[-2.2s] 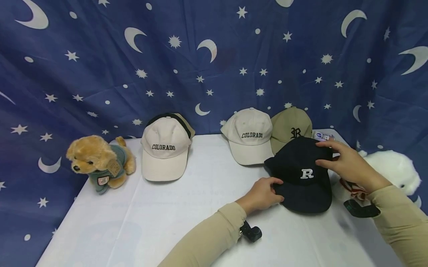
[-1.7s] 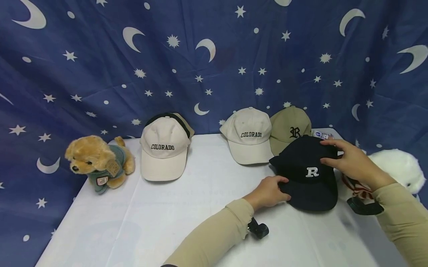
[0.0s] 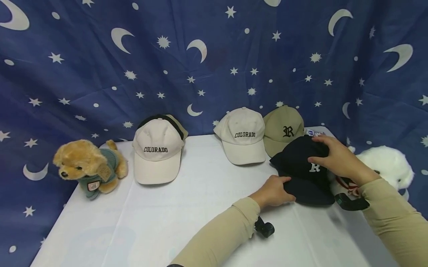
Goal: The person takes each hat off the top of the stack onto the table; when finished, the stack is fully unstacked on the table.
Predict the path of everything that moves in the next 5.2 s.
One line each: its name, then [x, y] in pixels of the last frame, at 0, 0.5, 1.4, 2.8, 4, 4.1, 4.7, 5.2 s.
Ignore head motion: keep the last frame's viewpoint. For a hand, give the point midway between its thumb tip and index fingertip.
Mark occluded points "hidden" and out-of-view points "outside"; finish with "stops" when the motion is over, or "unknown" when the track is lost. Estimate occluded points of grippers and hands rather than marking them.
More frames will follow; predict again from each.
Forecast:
left hand: [292, 188] [295, 190] [247, 169] [155, 168] [143, 169] unknown
right hand: [308, 148] [308, 148] [287, 151] [208, 153] [174, 147] [173, 147] [171, 145] [183, 142]

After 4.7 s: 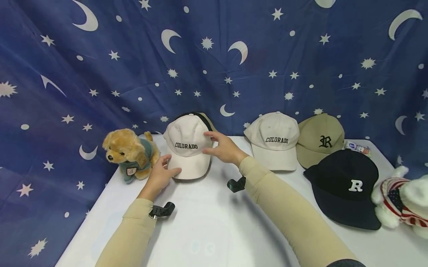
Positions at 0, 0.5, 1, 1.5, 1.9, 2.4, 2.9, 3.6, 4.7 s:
cream COLORADO cap: [188, 147] [196, 145] [222, 150] [248, 158] [264, 166] [278, 176] [282, 181] [292, 190] [301, 205]
left hand: [174, 162] [182, 161] [205, 166] [229, 176] [244, 183] [255, 190] [261, 195] [269, 206] [275, 222]
right hand: [203, 142] [215, 141] [244, 146] [271, 154] [288, 160] [300, 165] [304, 169] [311, 173] [320, 184]

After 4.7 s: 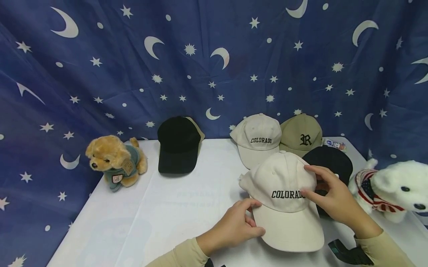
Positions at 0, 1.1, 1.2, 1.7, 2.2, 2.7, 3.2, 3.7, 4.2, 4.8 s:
cream COLORADO cap: [284, 200] [274, 184] [274, 184] [274, 183] [274, 184] [260, 169] stops
left hand: [261, 218] [256, 200] [256, 199] [258, 199] [254, 195] [235, 181] [209, 174] [180, 162] [168, 156] unknown
right hand: [301, 179] [289, 170] [289, 169] [290, 168] [294, 167] [289, 162] [273, 159] [245, 149] [216, 140] [199, 136]

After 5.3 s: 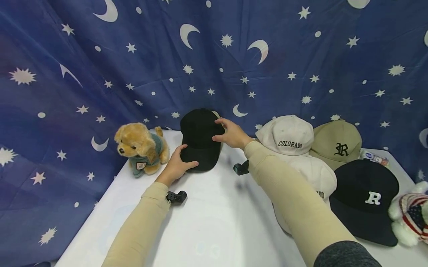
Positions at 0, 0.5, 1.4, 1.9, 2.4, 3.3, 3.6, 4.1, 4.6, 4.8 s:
plain black cap: [202, 139] [202, 141] [208, 147] [221, 154] [234, 164] [245, 184] [246, 188] [243, 195] [243, 198] [243, 200]
left hand: [191, 153] [190, 153] [194, 154] [204, 160] [215, 171] [225, 189] [225, 194] [222, 200] [221, 203] [221, 206]
right hand: [213, 129] [212, 130] [221, 134] [236, 138] [251, 148] [262, 165] [263, 171] [260, 178] [260, 181] [259, 182]

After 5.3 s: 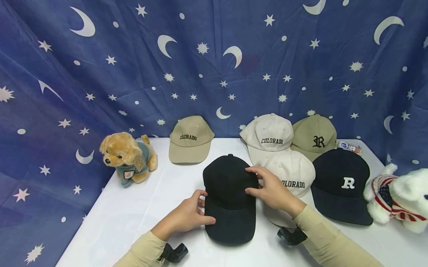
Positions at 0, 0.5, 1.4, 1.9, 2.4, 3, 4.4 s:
plain black cap: [231, 199] [235, 200] [239, 200] [231, 196] [229, 190] stops
left hand: [211, 207] [215, 209] [219, 208] [213, 197] [213, 189] [181, 164] [175, 154]
right hand: [245, 180] [249, 180] [254, 179] [245, 176] [244, 170] stops

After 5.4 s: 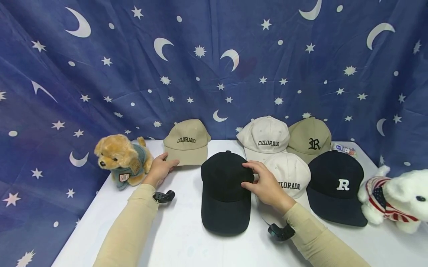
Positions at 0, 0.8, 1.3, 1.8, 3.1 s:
tan COLORADO cap: [187, 142] [198, 143] [208, 143] [214, 142] [219, 143]
left hand: [172, 156] [183, 155] [192, 155] [197, 154] [200, 154]

